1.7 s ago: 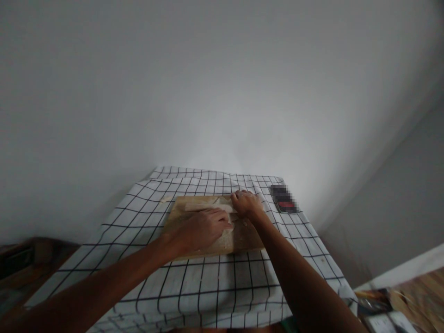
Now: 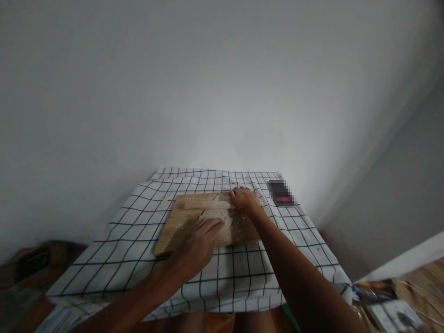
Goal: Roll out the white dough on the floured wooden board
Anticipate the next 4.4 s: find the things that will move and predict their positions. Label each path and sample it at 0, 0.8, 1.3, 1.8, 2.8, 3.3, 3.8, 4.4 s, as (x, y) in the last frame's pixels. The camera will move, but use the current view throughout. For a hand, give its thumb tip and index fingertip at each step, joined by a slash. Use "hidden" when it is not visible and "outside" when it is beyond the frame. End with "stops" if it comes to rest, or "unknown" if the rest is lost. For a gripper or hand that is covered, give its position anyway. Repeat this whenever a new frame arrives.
wooden rolling pin: (216, 204) (215, 204) (216, 205) (216, 204) (216, 205) (220, 205) (223, 205) (217, 224)
left hand: (209, 239)/(228, 226) (212, 239)/(229, 231) (210, 237)/(232, 225) (215, 236)/(231, 223) (220, 241)/(231, 227) (211, 210)/(219, 204) (206, 197)/(210, 188) (201, 217)/(209, 206)
right hand: (231, 191)/(234, 195) (231, 192)/(234, 194) (231, 192)/(234, 195) (232, 192)/(234, 195) (232, 192)/(234, 195) (231, 191)/(234, 194) (236, 195)/(237, 192) (230, 229)/(238, 216)

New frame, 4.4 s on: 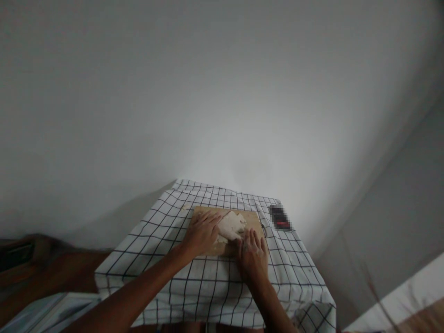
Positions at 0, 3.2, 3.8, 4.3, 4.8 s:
wooden rolling pin: (229, 235) (228, 217) stops
left hand: (217, 226)/(223, 218) (225, 205)/(228, 203) (225, 230)/(228, 229) stops

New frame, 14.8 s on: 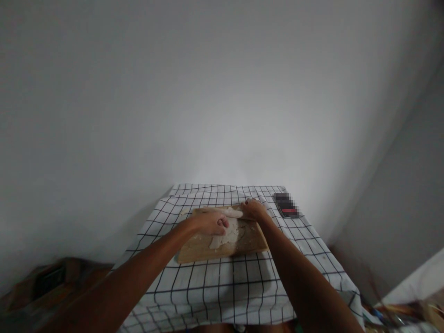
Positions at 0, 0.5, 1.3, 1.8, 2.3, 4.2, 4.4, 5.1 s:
wooden rolling pin: (230, 213) (230, 213) (230, 214) (233, 216) (231, 231) hidden (229, 218) (228, 219)
left hand: (224, 234)/(227, 229) (224, 230)/(225, 224) (222, 198)/(224, 194) (227, 204)/(225, 196) unknown

